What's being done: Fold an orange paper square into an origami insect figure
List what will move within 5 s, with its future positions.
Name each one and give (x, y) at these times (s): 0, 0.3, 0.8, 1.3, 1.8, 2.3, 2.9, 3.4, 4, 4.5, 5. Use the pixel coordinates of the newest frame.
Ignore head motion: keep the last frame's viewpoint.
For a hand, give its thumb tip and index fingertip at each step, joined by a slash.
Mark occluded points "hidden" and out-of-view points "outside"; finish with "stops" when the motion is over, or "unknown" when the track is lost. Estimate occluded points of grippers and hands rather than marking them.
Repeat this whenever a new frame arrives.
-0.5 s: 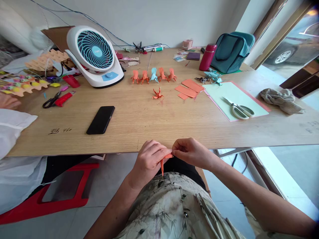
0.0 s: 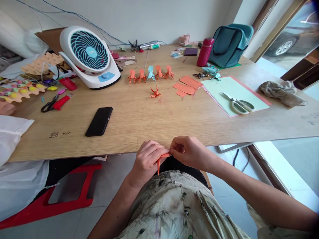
folded orange origami paper: (162, 157) (160, 157) (158, 160) (157, 160) (156, 162) (157, 161) (157, 161) (159, 160) (160, 161) (160, 165) (161, 164)
left hand: (168, 154)/(171, 153) (168, 155)/(170, 153) (168, 159)/(169, 158) (169, 161)/(168, 161) (169, 164)/(168, 164) (170, 163)/(169, 163) (171, 165)/(170, 165) (171, 165)/(169, 164) (173, 165)/(172, 164) stops
right hand: (175, 152)/(174, 155) (173, 153)/(175, 156) (175, 156)/(176, 160) (174, 159)/(174, 165) (173, 161)/(174, 167) (174, 160)/(172, 166) (174, 164)/(175, 170) (175, 166)/(175, 171) (171, 164)/(176, 171) (171, 165)/(177, 172) (175, 165)/(177, 169)

